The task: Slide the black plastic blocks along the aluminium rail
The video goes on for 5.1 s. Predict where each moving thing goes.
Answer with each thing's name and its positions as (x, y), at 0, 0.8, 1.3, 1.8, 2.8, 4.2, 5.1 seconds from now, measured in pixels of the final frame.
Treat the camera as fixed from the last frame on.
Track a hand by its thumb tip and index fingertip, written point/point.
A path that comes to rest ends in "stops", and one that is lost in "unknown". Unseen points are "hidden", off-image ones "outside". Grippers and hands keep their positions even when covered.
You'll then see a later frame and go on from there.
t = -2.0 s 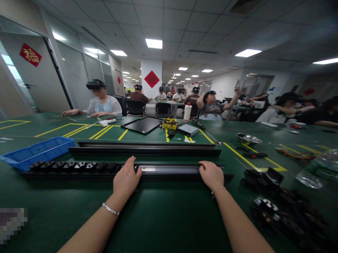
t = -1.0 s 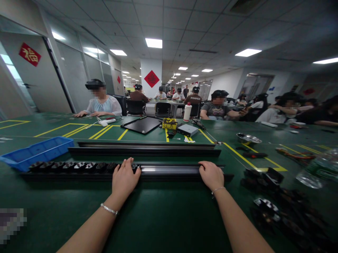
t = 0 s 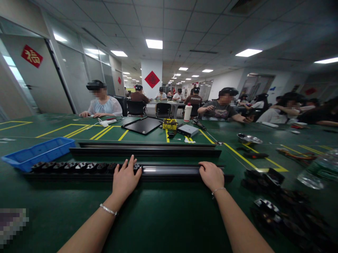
black plastic block: (137, 167) (137, 168) (138, 167) (139, 167) (141, 167) (146, 167) (150, 168)
left hand: (139, 168)/(134, 156) (140, 168)/(134, 159) (141, 168)/(135, 158) (142, 168)/(136, 157) (145, 170)/(137, 160) (147, 172)/(143, 161) (149, 173)/(148, 164)

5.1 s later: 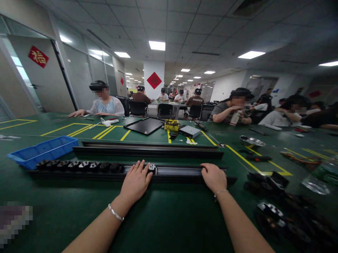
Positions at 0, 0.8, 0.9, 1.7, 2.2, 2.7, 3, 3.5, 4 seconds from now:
black plastic block: (152, 168) (154, 168) (154, 168) (156, 168) (156, 169) (158, 169) stops
left hand: (151, 173)/(150, 164) (152, 174)/(151, 169) (151, 174)/(151, 169) (152, 175)/(153, 168) (153, 176)/(154, 168) (155, 178)/(155, 168) (155, 179)/(155, 168) stops

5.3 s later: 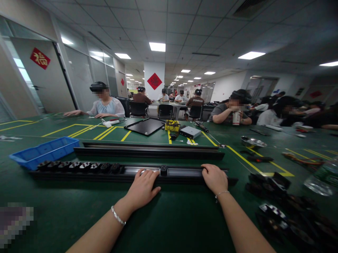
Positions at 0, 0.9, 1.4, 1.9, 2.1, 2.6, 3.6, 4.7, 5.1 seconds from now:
black plastic block: (164, 170) (168, 170) (168, 172) (167, 172) (167, 172) (168, 172) (169, 170) (172, 170) (173, 169)
right hand: (205, 168)/(202, 167) (205, 168)/(201, 167) (168, 178)/(165, 166) (168, 181)/(163, 169) (168, 179)/(164, 169) (168, 177)/(163, 170) (168, 172)/(166, 166) (170, 171)/(170, 166) (171, 171)/(171, 167)

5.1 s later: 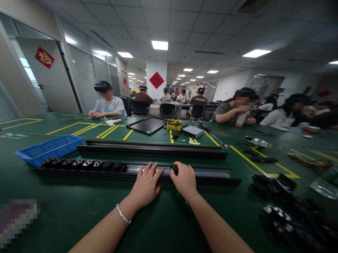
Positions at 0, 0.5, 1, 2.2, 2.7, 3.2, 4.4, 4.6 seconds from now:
black plastic block: (175, 169) (176, 169) (177, 168) (183, 168) (184, 168) (186, 168) (190, 167) (190, 167)
right hand: (173, 170)/(173, 166) (174, 169)/(177, 164) (175, 169)/(178, 162) (181, 170)/(184, 161) (182, 170)/(184, 161) (185, 170)/(186, 161) (189, 170)/(189, 160) (189, 170)/(189, 160)

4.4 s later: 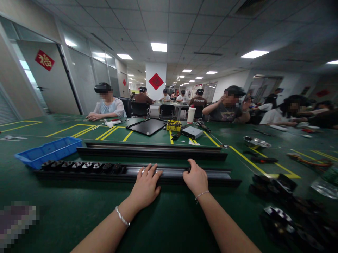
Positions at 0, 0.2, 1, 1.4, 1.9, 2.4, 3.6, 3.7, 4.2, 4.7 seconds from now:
black plastic block: (190, 168) (190, 168) (192, 168) (192, 169) (194, 169) (195, 169) (198, 168) stops
right hand: (188, 172)/(188, 161) (189, 172)/(189, 161) (190, 171)/(191, 164) (191, 171)/(190, 168) (191, 169)/(194, 164) (192, 170)/(194, 165) (196, 170)/(196, 164) (196, 170)/(196, 163) (197, 170)/(198, 162) (199, 170)/(198, 162)

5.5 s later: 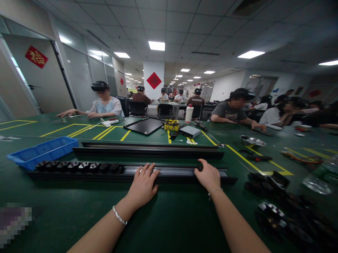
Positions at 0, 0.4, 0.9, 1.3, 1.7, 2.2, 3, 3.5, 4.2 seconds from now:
black plastic block: (201, 167) (203, 167) (204, 167) (206, 168) (207, 168) (208, 167) (211, 168) stops
right hand: (198, 169)/(199, 161) (200, 169)/(201, 159) (201, 169)/(203, 159) (201, 169)/(205, 161) (203, 169)/(207, 160) (205, 169)/(207, 159) (206, 169)/(210, 163) stops

